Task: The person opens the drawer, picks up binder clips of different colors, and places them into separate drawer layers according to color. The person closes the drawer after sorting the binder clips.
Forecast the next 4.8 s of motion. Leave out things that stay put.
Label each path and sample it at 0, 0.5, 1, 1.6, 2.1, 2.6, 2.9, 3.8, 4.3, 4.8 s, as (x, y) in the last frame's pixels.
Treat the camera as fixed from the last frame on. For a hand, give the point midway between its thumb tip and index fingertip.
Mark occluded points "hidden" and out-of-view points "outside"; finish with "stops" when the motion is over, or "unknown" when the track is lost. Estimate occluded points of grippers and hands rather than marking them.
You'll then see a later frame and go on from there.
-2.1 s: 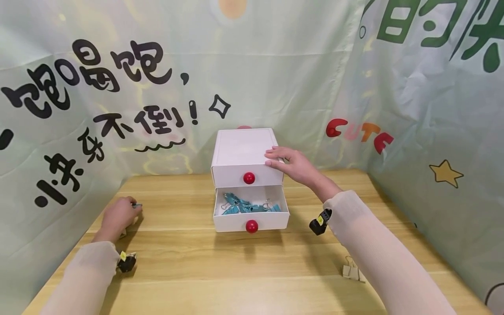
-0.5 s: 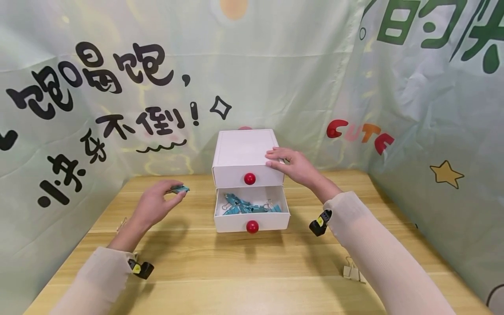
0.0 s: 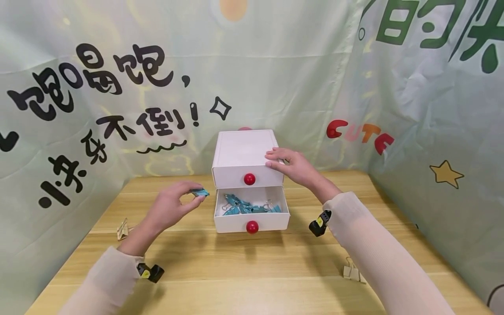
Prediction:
blue binder clip: (200, 192) (225, 196) (241, 199) (250, 198) (255, 199) stops
left hand: (207, 195) (232, 199) (249, 201) (262, 201) (258, 206) (252, 218) (251, 229) (254, 236) (259, 230) (259, 224)

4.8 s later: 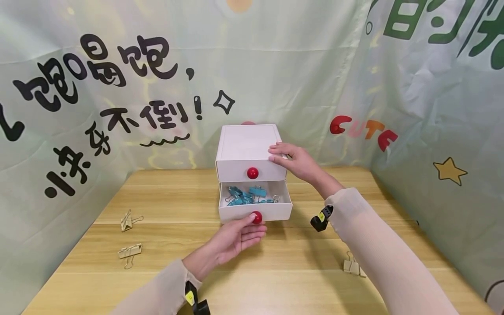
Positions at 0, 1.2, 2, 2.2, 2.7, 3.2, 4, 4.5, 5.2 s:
white drawer with red knob, holding blue clips: (255, 204) (253, 194) stops
white drawer with red knob: hidden (253, 208) (253, 208) (253, 208) (253, 208) (253, 208) (253, 207) (254, 215) (253, 218)
left hand: (261, 219) (258, 198) (257, 192) (255, 195) (255, 212) (259, 210) (259, 211) (261, 223) (260, 232)

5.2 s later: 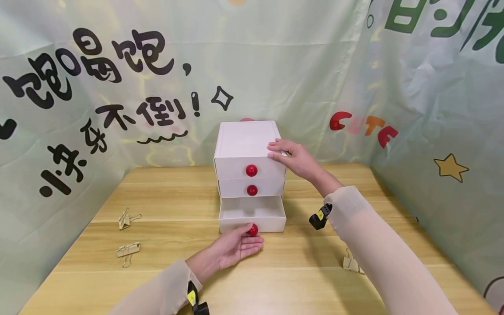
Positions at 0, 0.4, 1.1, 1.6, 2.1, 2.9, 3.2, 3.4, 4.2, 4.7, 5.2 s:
left hand: (259, 230) (262, 231) (253, 240) (235, 244) (210, 239) (169, 230) (155, 234) (149, 241) (139, 255) (139, 250) (139, 249)

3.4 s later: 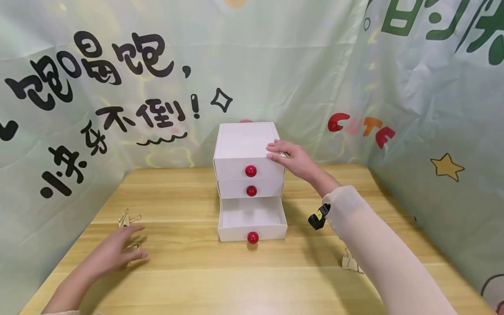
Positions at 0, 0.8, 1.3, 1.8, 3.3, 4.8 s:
pale yellow binder clip: (131, 249) (129, 252) (134, 251) (138, 249) (189, 213) (247, 211)
left hand: (149, 241) (139, 256) (139, 251) (139, 250) (192, 214) (251, 212)

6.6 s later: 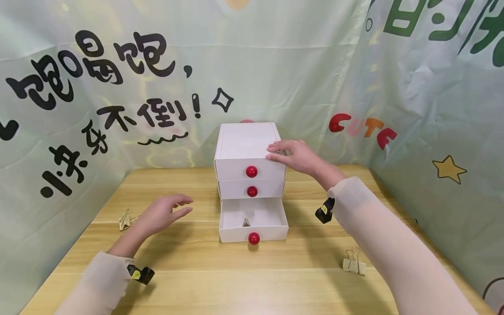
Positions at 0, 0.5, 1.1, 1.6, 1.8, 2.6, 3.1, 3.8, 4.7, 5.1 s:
pale yellow binder clip: (125, 222) (125, 222) (125, 222) (125, 222) (125, 222) (132, 220) (131, 226) (144, 214) (177, 202) (193, 199)
left hand: (195, 207) (170, 208) (150, 206) (142, 211) (140, 215) (140, 219) (136, 226) (149, 215) (183, 202) (199, 200)

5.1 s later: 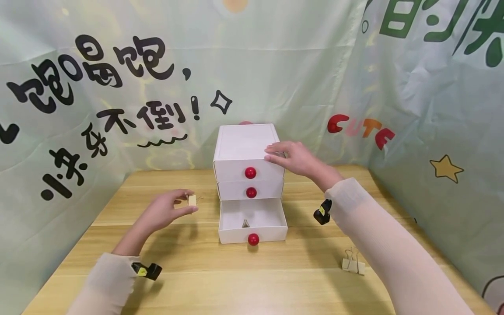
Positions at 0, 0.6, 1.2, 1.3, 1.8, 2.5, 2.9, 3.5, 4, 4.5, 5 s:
pale yellow binder clip: (192, 200) (215, 204) (234, 210) (236, 210) (237, 213) (232, 213) stops
left hand: (198, 202) (222, 206) (239, 213) (242, 213) (245, 210) (235, 190) (228, 173) (228, 154) (237, 155) stops

